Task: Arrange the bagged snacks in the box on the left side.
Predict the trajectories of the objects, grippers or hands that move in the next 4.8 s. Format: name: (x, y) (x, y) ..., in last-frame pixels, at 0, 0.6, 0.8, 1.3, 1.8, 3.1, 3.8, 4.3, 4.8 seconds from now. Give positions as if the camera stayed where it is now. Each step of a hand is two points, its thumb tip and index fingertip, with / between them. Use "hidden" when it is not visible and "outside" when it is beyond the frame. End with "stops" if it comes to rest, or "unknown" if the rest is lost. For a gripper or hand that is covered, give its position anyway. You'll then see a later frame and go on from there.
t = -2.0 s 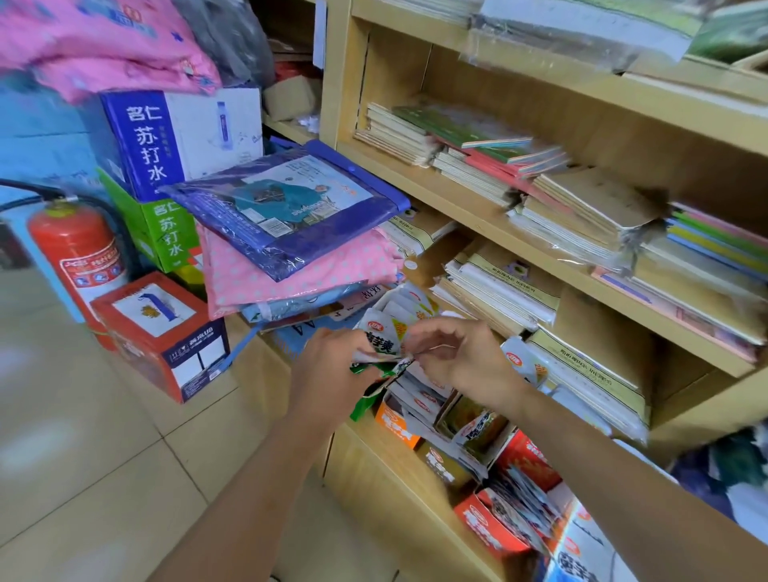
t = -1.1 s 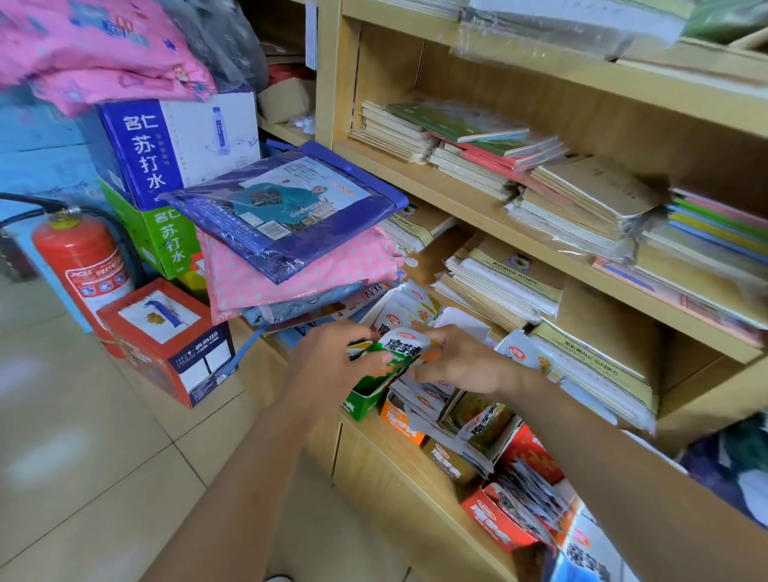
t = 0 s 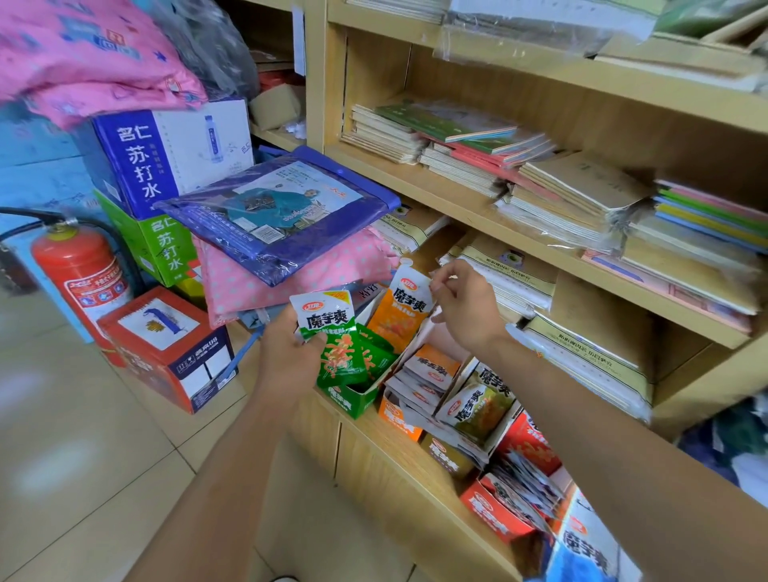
bunch of green snack packets: (336, 340) (339, 335) (333, 337) (335, 339) (292, 292) (343, 305) (393, 311) (406, 317) (389, 315)
orange konjac snack packet: (401, 308) (448, 283) (466, 301) hidden hidden hidden hidden hidden hidden
red konjac snack packet: hidden (387, 324) (387, 324) (387, 324) (369, 354) (521, 307) (680, 395) (686, 458) (611, 447)
blue konjac snack packet: hidden hidden hidden hidden hidden (519, 356) (633, 445) (599, 517) (599, 517)
left hand: (320, 332)/(322, 311) (323, 334)/(328, 310) (319, 333)/(320, 312) (320, 332)/(324, 308) (278, 294)/(272, 289) (326, 301)/(319, 302) (376, 311)/(366, 283) (391, 315)/(382, 290) (373, 311)/(366, 288)
right hand: (439, 284)/(437, 288) (488, 258)/(483, 259) (500, 277)/(492, 281) (410, 329)/(409, 313) (396, 334)/(403, 329) (574, 279)/(568, 290) (743, 360)/(728, 366) (720, 406)/(710, 407) (653, 412)/(639, 409)

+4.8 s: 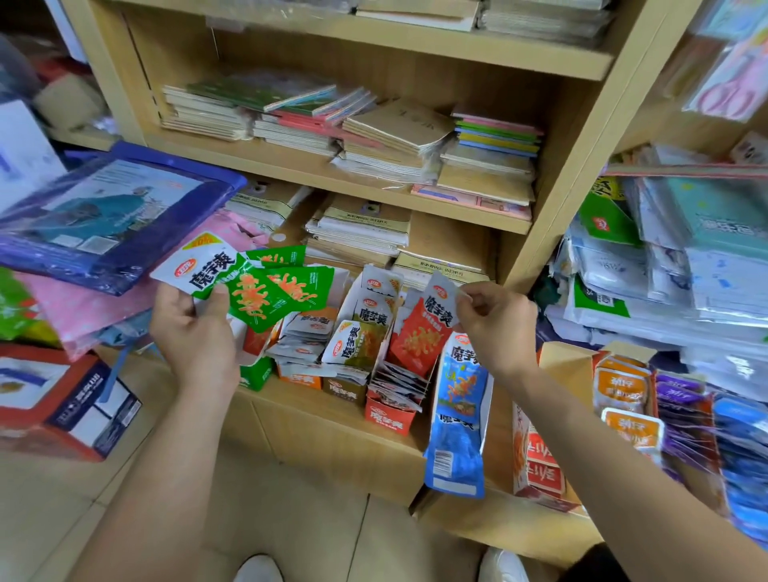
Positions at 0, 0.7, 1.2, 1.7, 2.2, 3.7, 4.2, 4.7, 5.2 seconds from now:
bunch of green snack packets: (240, 286) (205, 287) (137, 289) (137, 287) (136, 290) (131, 292) (124, 292) (153, 291) (217, 317)
red konjac snack packet: (251, 333) (251, 333) (256, 313) (252, 271) (260, 264) hidden hidden hidden hidden
red konjac snack packet: hidden hidden hidden (234, 334) (234, 334) (234, 334) (242, 346) (278, 270) (370, 269)
left hand: (223, 287)/(206, 267) (184, 291)/(163, 270) (120, 297)/(113, 309) (115, 292)/(104, 290) (115, 292)/(95, 277) (106, 298)/(96, 297) (100, 298)/(88, 294) (134, 293)/(113, 271) (193, 315)/(190, 293)
right hand: (465, 295)/(457, 297) (393, 268)/(381, 283) (273, 304)/(277, 275) (289, 228)/(285, 230) (306, 228)/(302, 228) (261, 309)/(263, 306) (267, 330)/(262, 328) (304, 235)/(315, 243) (400, 228)/(401, 229)

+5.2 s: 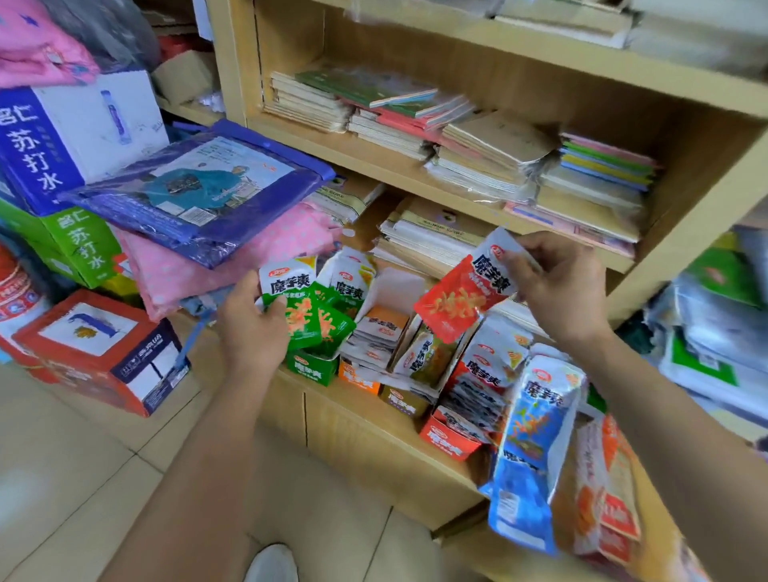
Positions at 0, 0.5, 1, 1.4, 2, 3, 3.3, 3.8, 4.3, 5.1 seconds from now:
red konjac snack packet: (473, 288) (492, 367) hidden hidden hidden hidden hidden hidden hidden hidden
left hand: (279, 301)/(280, 278) (296, 311)/(292, 300) (284, 316)/(275, 307) (286, 312)/(284, 304) (286, 316)/(285, 302) (309, 318)/(298, 310) (310, 318)/(298, 309) (316, 315)/(291, 306) (313, 314)/(283, 282) (359, 363)/(340, 331)
right hand: (510, 249)/(508, 250) (485, 349)/(488, 342) (379, 299)/(375, 287) (359, 289)/(360, 259) (367, 283)/(360, 288) (348, 306)/(348, 277) (352, 301)/(357, 274) (345, 341)/(325, 324) (361, 337)/(341, 335) (402, 300)/(386, 303)

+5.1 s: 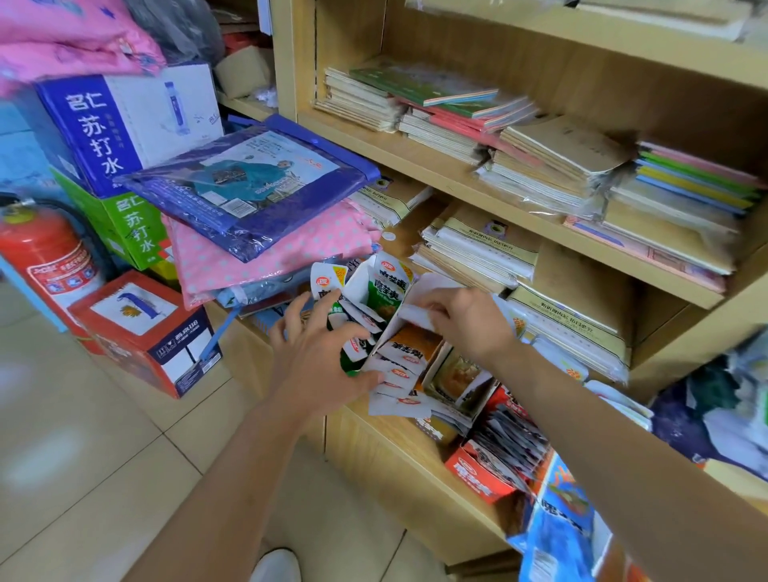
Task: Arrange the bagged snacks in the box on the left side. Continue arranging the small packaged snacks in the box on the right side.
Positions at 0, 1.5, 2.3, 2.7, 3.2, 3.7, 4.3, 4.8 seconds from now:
bunch of green snack packets: (336, 314) (316, 315) stops
blue konjac snack packet: (566, 492) (566, 492) (566, 492) (566, 492) (566, 492) (570, 492) (574, 529) (580, 553)
blue snack packet with barcode: (556, 550) (556, 550) (556, 550) (556, 550) (556, 550) (554, 504) hidden hidden
stack of red snack packets: (506, 438) (506, 438) (511, 420) (518, 417) (525, 422) stops
stack of orange snack packets: (400, 366) (419, 346) (399, 365) stops
stack of olive snack packets: (456, 382) (479, 363) (478, 342) stops
left hand: (384, 377)/(367, 340) (403, 351)/(408, 344) (517, 414)/(512, 381) (509, 448)/(539, 410) (526, 488)/(527, 452) (562, 487)/(559, 491) (597, 552)/(578, 503) outside
right hand: (437, 312)/(419, 314) (517, 362)/(514, 395) (557, 433)/(551, 396) (577, 407)/(569, 394) (585, 430)/(571, 413) outside/(612, 542) outside outside

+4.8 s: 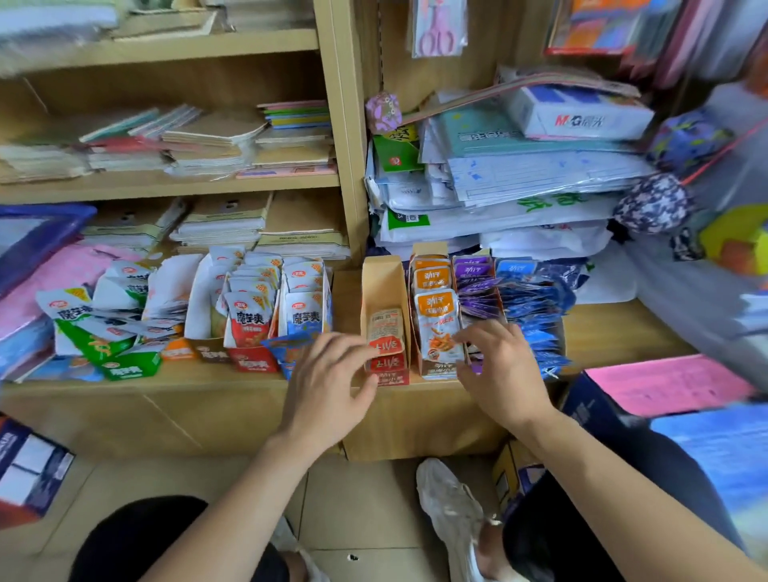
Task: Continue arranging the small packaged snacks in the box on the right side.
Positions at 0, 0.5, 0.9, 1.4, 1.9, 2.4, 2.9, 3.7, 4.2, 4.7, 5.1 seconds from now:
small red fish snack packet: (385, 332) hidden hidden hidden (391, 330) (390, 291) (383, 275) (392, 330) (388, 279) (387, 284) (379, 270)
small red fish snack packet: hidden hidden hidden hidden hidden (388, 342) (388, 342) (395, 329) (390, 297) (387, 290) (380, 285)
left hand: (374, 372)/(375, 350) (449, 351)/(439, 278) (443, 360)/(443, 354) (426, 304)/(428, 269) (388, 353)/(392, 336) (388, 278)/(392, 273) (401, 321)/(408, 298) (392, 338)/(396, 334) (390, 301)/(390, 292) (382, 283)/(390, 276) (373, 289)/(364, 256)
right hand: (464, 369)/(458, 341) (502, 365)/(484, 349) (499, 366)/(485, 337) (486, 337)/(484, 305) (424, 392)/(405, 365) (415, 378)/(411, 372) (417, 383)/(409, 372) (425, 411)/(405, 382) (415, 394)/(405, 376) (402, 378)/(406, 355) (410, 382)/(413, 375)

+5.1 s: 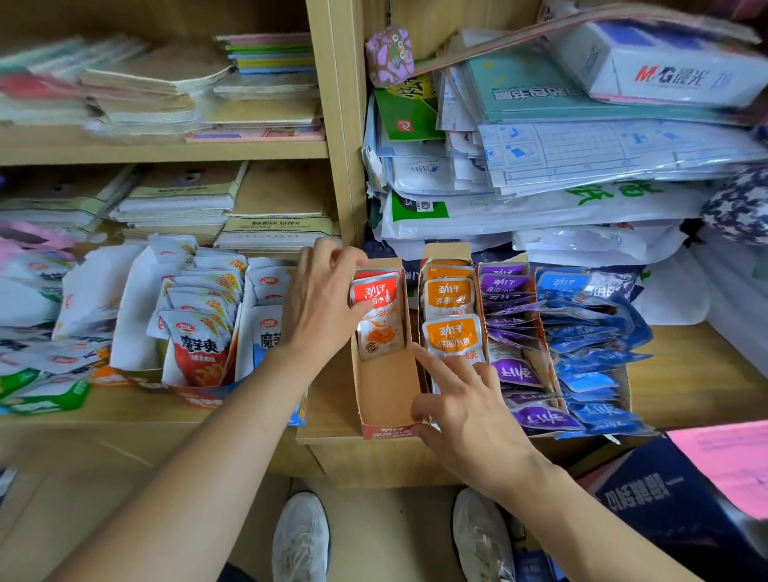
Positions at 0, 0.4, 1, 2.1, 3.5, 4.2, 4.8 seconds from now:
small orange fish snack packet: (454, 341) (454, 341) (454, 341) (455, 363) (471, 353) (468, 398) (461, 394)
small orange fish snack packet: hidden hidden hidden hidden (476, 334) (456, 355) (453, 344)
left hand: (368, 303)/(357, 259) (368, 276)/(368, 258) (354, 365)/(347, 308) (460, 416)/(463, 392) (453, 353)/(462, 335) (438, 341)/(448, 313) (433, 319)/(451, 300)
right hand: (415, 437)/(420, 428) (414, 437)/(413, 406) (414, 415)/(409, 410) (469, 355)/(468, 308) (482, 364)/(497, 347) (487, 404)/(474, 381) (487, 399)/(471, 376)

